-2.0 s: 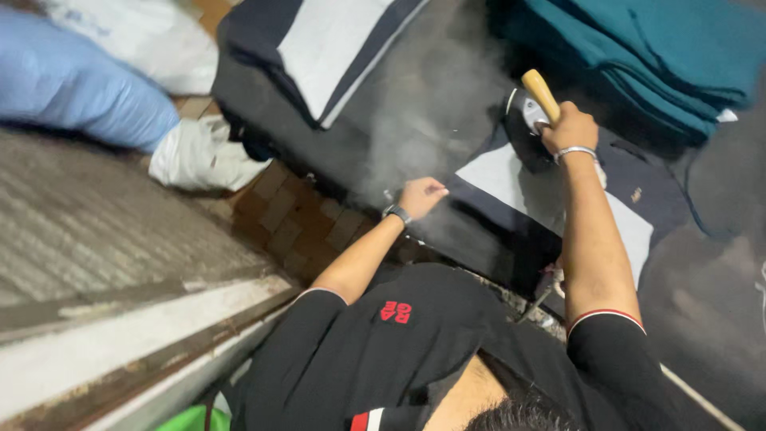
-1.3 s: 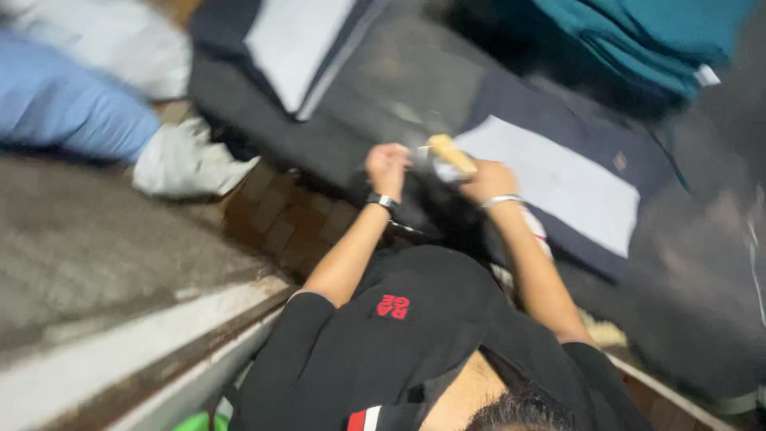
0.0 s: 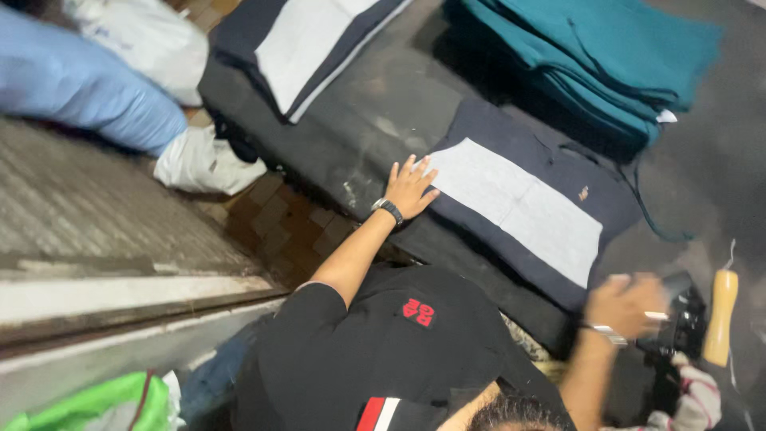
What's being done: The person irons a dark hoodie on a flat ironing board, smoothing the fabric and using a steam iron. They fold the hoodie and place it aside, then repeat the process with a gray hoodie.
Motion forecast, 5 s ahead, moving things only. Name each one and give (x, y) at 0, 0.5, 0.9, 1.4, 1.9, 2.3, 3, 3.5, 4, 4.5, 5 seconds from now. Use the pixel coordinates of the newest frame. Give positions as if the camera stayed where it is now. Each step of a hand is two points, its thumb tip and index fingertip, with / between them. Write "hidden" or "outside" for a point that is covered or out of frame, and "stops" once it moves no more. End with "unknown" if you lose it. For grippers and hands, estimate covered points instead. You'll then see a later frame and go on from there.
navy hoodie with light gray band: (517, 206) (511, 210) (501, 204) (331, 130) outside outside (363, 34) stops
left hand: (437, 194)/(435, 170) (422, 178)/(414, 174) (424, 167)/(421, 171) (242, 102)/(254, 95) (256, 79)/(255, 80) (258, 79)/(260, 83) (415, 213)/(416, 206) (424, 211)/(425, 210) (418, 212)/(417, 211) (410, 204)/(409, 201) (421, 200)/(420, 201)
right hand: (617, 287)/(629, 284) (573, 283)/(578, 291) (579, 271)/(605, 289) (498, 127)/(508, 124) (415, 29)/(427, 27) (450, 244)/(454, 241) (457, 258)/(465, 256) outside outside outside outside

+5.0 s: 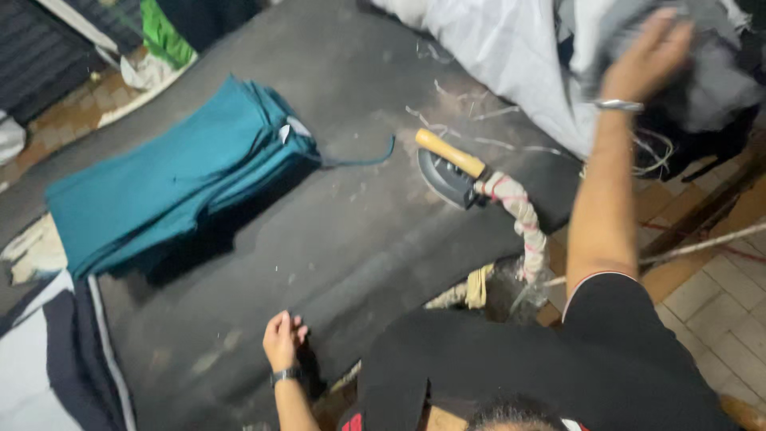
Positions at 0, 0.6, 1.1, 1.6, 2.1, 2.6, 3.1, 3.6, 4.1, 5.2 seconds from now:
gray hoodie with white band: (664, 60) (296, 318) (318, 303) (349, 303) (316, 214) (332, 231) (317, 233) (280, 161) (306, 221) (342, 251)
left hand: (285, 313)/(288, 311) (250, 378)/(268, 351) (276, 379)/(282, 364) (227, 340)/(235, 308) (236, 315)/(227, 302) (255, 336)/(258, 326) (343, 271)/(307, 248) (232, 181)/(250, 162) (248, 336)/(242, 330) (269, 329)/(271, 326)
right hand: (670, 15)/(664, 7) (380, 299)/(384, 291) (370, 253)/(376, 236) (403, 208)/(389, 189) (405, 193)/(406, 171) (371, 180)/(373, 163) (386, 198)/(390, 174) (359, 253)/(353, 206) (380, 228)/(371, 213) (445, 243)/(457, 224)

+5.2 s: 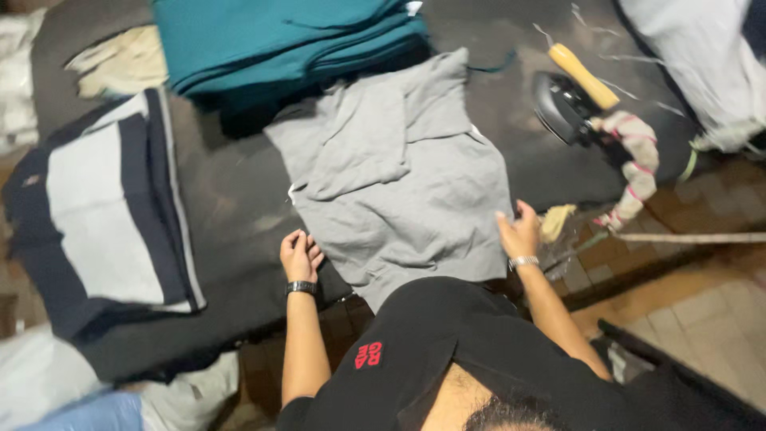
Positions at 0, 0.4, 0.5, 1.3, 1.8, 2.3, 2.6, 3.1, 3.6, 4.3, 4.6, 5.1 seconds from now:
gray hoodie with white band: (393, 186) (394, 201) (391, 201) (399, 186) (416, 171) (405, 179) (381, 176) (397, 168) (406, 173) (381, 182) (376, 186) (381, 165)
left hand: (302, 231)/(303, 229) (308, 260)/(309, 263) (314, 272)/(316, 279) (344, 242)/(324, 230) (375, 129)/(357, 94) (389, 242)/(388, 235) (397, 222)/(397, 215) (330, 193)/(326, 190) (329, 183)/(314, 172) (251, 208)/(246, 212) (241, 222)/(239, 225) (369, 173)/(360, 155)
right hand: (504, 214)/(522, 200) (508, 224)/(516, 237) (503, 238)/(511, 248) (453, 223)/(458, 223) (440, 209)/(446, 210) (487, 123)/(507, 115) (401, 158)/(400, 145) (475, 188)/(473, 170) (481, 186)/(476, 174) (455, 184)/(455, 166) (425, 143)/(435, 110) (420, 142)/(434, 109)

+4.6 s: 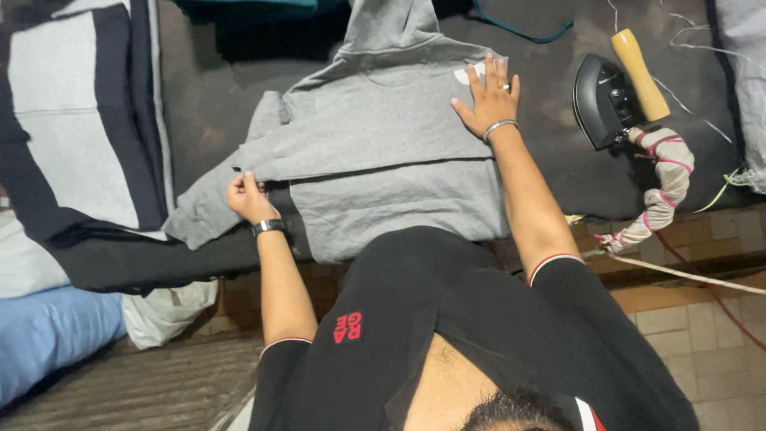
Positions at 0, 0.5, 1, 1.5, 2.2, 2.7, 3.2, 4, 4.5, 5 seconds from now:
gray hoodie with white band: (395, 150) (403, 131) (400, 145) (404, 145) (416, 138) (411, 129) (401, 131) (415, 158) (411, 147) (387, 141)
left hand: (249, 174)/(247, 177) (388, 136)/(380, 114) (280, 155)/(262, 139) (165, 182)/(168, 188) (347, 154)/(333, 124) (357, 127)/(340, 98) (339, 154)/(328, 130) (332, 171)/(315, 152) (395, 185)/(409, 164) (383, 167)/(391, 147)
right hand: (454, 105)/(471, 68) (449, 104)/(470, 66) (455, 106)/(477, 69) (440, 112)/(456, 84) (563, 113)/(531, 82) (516, 85)/(500, 48) (411, 103)/(416, 68) (426, 194)/(434, 189) (425, 200)/(422, 178) (408, 160)/(405, 143)

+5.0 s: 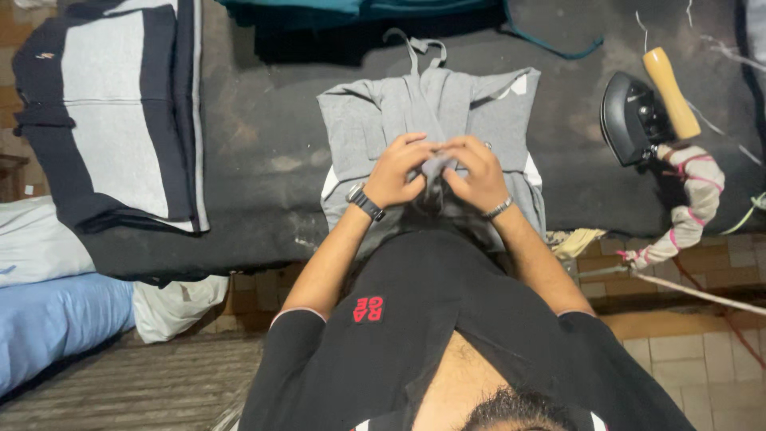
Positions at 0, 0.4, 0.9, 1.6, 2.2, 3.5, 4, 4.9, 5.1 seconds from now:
gray hoodie with white band: (431, 150) (428, 161) (432, 158) (430, 146) (417, 175) (417, 162) (433, 143) (439, 131) (445, 126)
left hand: (421, 175)/(432, 156) (399, 136)/(389, 120) (365, 113)/(348, 93) (433, 175)/(424, 130) (357, 251)/(358, 250) (341, 228)/(340, 215) (323, 109)/(316, 109) (340, 189)/(322, 185) (498, 188)/(488, 145)
right hand: (446, 169)/(446, 153) (462, 136)/(478, 121) (485, 104)/(509, 88) (427, 168)/(431, 126) (510, 240)/(518, 234) (511, 217)/(515, 208) (546, 97)/(552, 98) (556, 171)/(567, 167) (560, 140)/(579, 128)

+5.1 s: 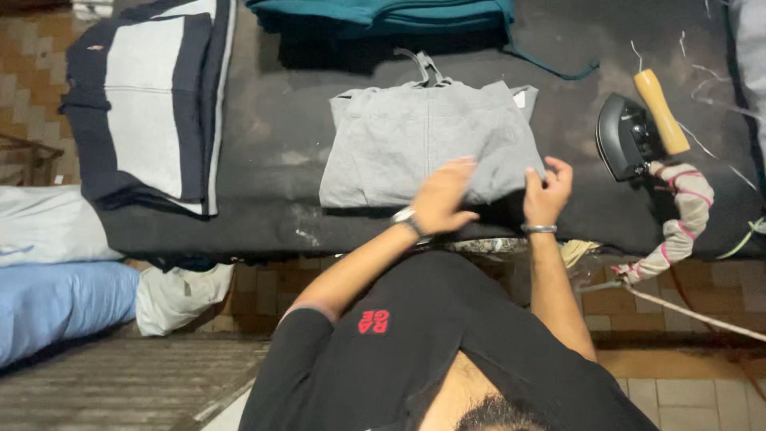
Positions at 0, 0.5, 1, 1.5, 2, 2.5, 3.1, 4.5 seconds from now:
steam iron with wooden handle: (636, 131) (636, 131) (636, 131) (630, 139) (558, 124) (482, 83) (515, 183) (413, 170)
gray hoodie with white band: (431, 146) (464, 83) (427, 146) stops
left hand: (468, 204)/(461, 162) (412, 41)/(447, 29) (318, 190)/(327, 184) (451, 190)/(443, 159) (455, 194)/(447, 160) (450, 194)/(442, 161) (443, 189)/(437, 153) (324, 202)/(324, 199)
right hand: (531, 168)/(548, 159) (464, 203)/(494, 171) (537, 206)/(521, 178) (639, 146)/(677, 136) (563, 134)/(577, 110) (483, 83)/(499, 71) (537, 193)/(534, 183) (421, 175)/(433, 166)

